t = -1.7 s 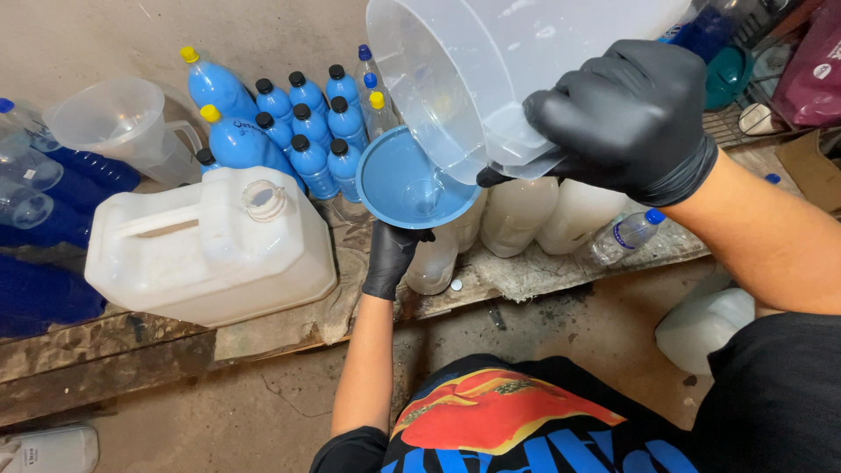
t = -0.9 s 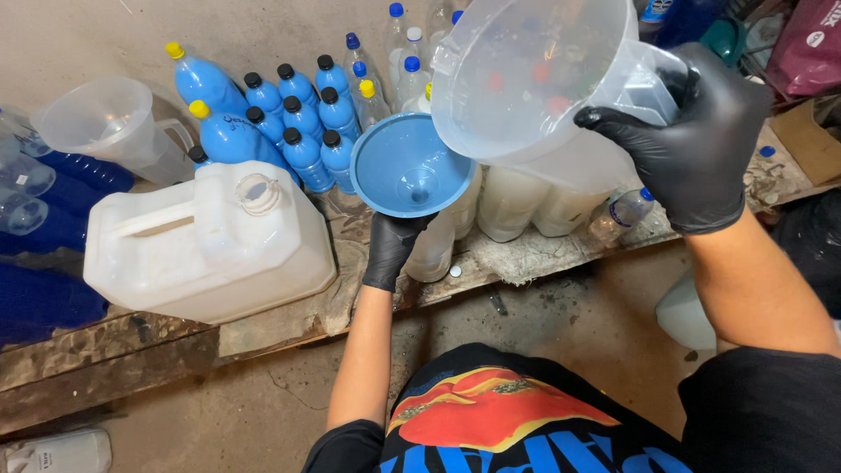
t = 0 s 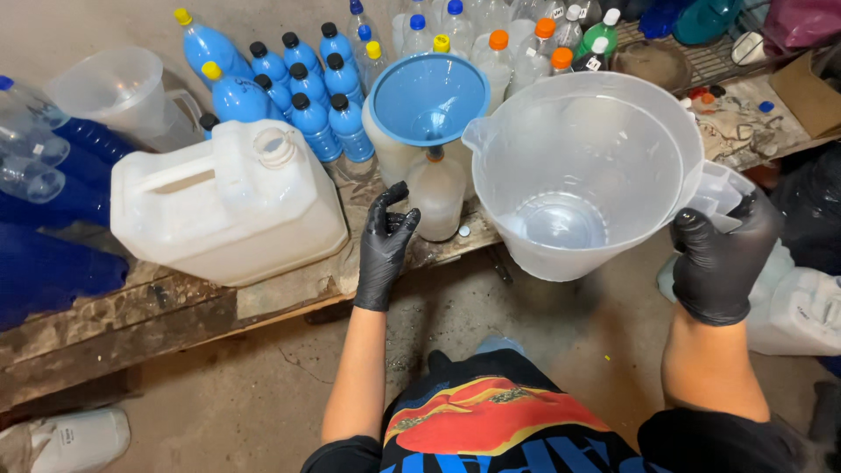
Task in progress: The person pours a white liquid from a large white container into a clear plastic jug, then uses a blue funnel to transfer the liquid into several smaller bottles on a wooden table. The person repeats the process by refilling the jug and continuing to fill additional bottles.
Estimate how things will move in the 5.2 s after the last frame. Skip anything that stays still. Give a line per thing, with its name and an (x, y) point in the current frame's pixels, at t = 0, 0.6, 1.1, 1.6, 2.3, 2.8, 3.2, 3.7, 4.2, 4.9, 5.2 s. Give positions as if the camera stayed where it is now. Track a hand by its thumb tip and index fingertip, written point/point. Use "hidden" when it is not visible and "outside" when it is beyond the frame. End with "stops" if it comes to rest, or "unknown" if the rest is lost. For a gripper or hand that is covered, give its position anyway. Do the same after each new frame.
clear plastic measuring jug: (578, 177) (469, 278) (354, 284) (319, 235) (324, 272) (346, 327) (358, 381) (377, 413) (383, 421) (399, 410) (401, 412)
large white jerrycan: (229, 206) (229, 206) (229, 206) (223, 198) (238, 207) (240, 245) (260, 274) (283, 287) (291, 289) (295, 292) (294, 296)
left hand: (414, 214)/(402, 188) (371, 290)/(369, 261) (267, 290)/(271, 270) (210, 176)/(184, 154) (223, 190)/(211, 181) (244, 268)/(229, 251) (271, 327)/(268, 309) (299, 369)/(304, 349) (312, 379)/(318, 364) (326, 385)/(331, 375) (326, 389)/(334, 380)
right hand: (677, 206)/(690, 179) (544, 278)/(555, 251) (405, 269)/(417, 241) (368, 212)/(377, 207) (360, 243)/(369, 241) (389, 288)/(396, 292) (396, 337)/(402, 338) (418, 374)/(421, 369) (423, 386)/(425, 387) (431, 385)/(436, 376) (433, 387)/(437, 378)

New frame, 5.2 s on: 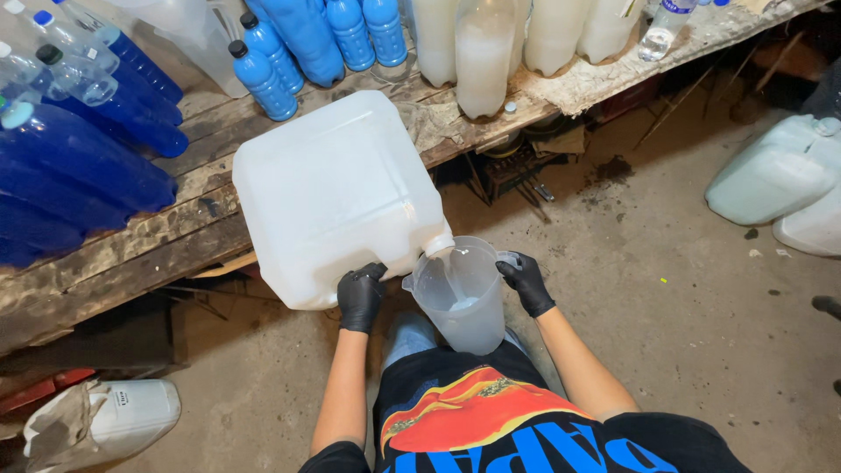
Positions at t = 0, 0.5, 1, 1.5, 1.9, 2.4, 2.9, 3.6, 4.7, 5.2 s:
clear plastic measuring jug: (461, 294) (460, 299) (457, 299) (458, 300) (457, 301) (457, 297) (456, 297) (455, 298) (428, 251) (378, 184)
large white jerrycan: (336, 198) (337, 204) (334, 205) (335, 207) (335, 206) (333, 204) (334, 203) (332, 204) (310, 167) (272, 108)
left hand: (380, 276)/(388, 267) (385, 283)/(389, 273) (381, 284)/(388, 279) (383, 285)/(391, 284) (382, 285)/(389, 283) (384, 284)/(390, 277) (385, 283)/(391, 274) (378, 284)/(388, 276) (336, 231)/(337, 214) (287, 127)/(280, 101)
right hand: (494, 261)/(496, 257) (493, 266)/(495, 261) (488, 268)/(490, 265) (490, 269)/(490, 267) (491, 269)/(490, 267) (489, 268)/(489, 264) (487, 267)/(487, 263) (487, 269)/(487, 264) (469, 233)/(475, 235) (431, 175)/(442, 175)

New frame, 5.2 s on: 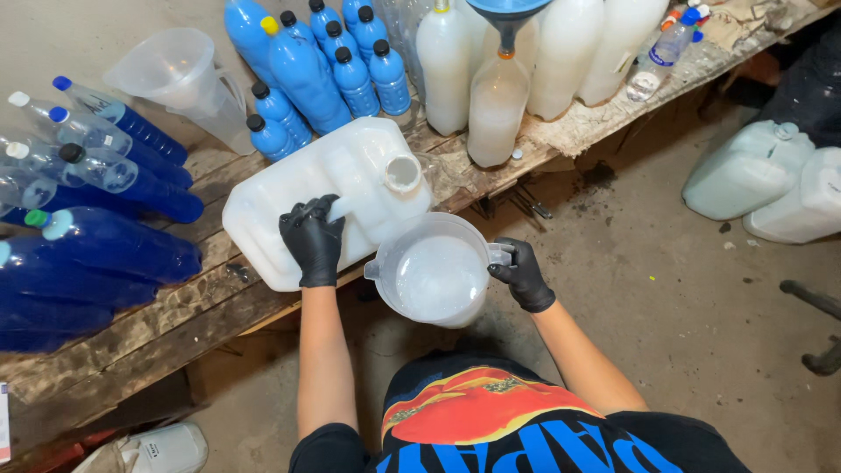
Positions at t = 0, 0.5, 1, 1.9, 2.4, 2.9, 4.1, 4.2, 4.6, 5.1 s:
clear plastic measuring jug: (435, 269) (387, 220) (388, 200) (513, 132) (559, 108) (646, 43) outside outside outside outside
large white jerrycan: (327, 202) (305, 157) (303, 146) (302, 156) stops
left hand: (341, 217)/(336, 198) (308, 159)/(297, 123) (304, 138)/(293, 101) (436, 97)/(424, 66) (489, 63)/(461, 19) (506, 29)/outside (522, 27)/(493, 11) (522, 27)/(491, 6) (525, 29)/(493, 22) (523, 29)/(494, 13)
right hand: (481, 261)/(489, 257) (441, 209)/(450, 205) (446, 191)/(453, 190) (594, 113)/(592, 111) (650, 93)/(646, 85) (779, 24)/(757, 19) outside outside outside outside

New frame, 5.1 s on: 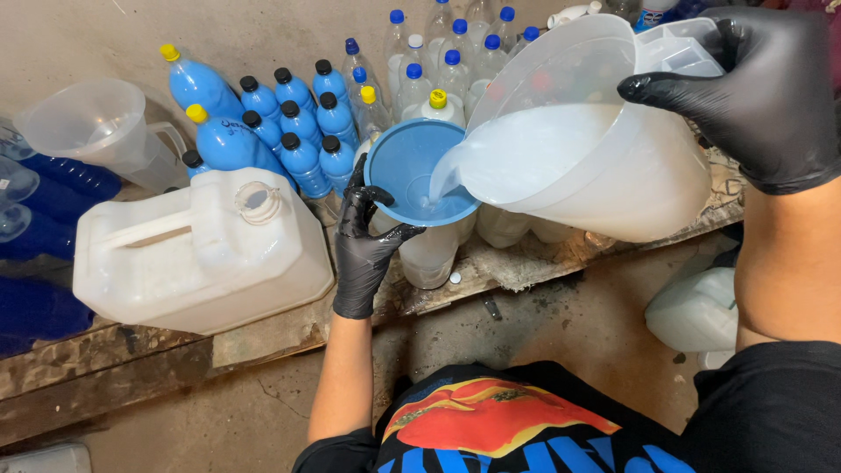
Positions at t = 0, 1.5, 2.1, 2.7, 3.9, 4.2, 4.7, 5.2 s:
clear plastic measuring jug: (585, 131) (586, 131) (584, 120) (582, 114) (578, 107) (576, 108) (573, 105) (570, 101)
right hand: (621, 86)/(646, 42) (619, 85)/(645, 35) (599, 92)/(644, 32) (593, 92)/(654, 51) (582, 89)/(638, 36) (579, 89)/(655, 56) (574, 89)/(641, 40) (565, 89)/outside

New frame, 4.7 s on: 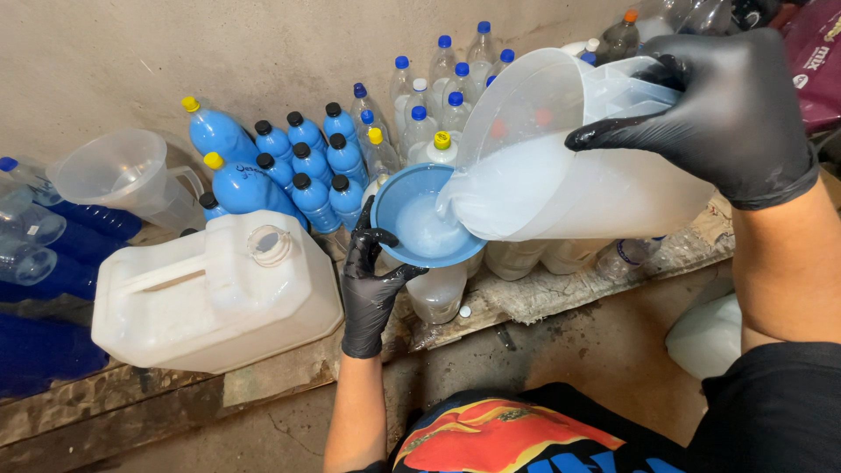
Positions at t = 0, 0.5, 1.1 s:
right hand: (573, 139)/(637, 93) (564, 141)/(598, 50) (558, 146)/(594, 58)

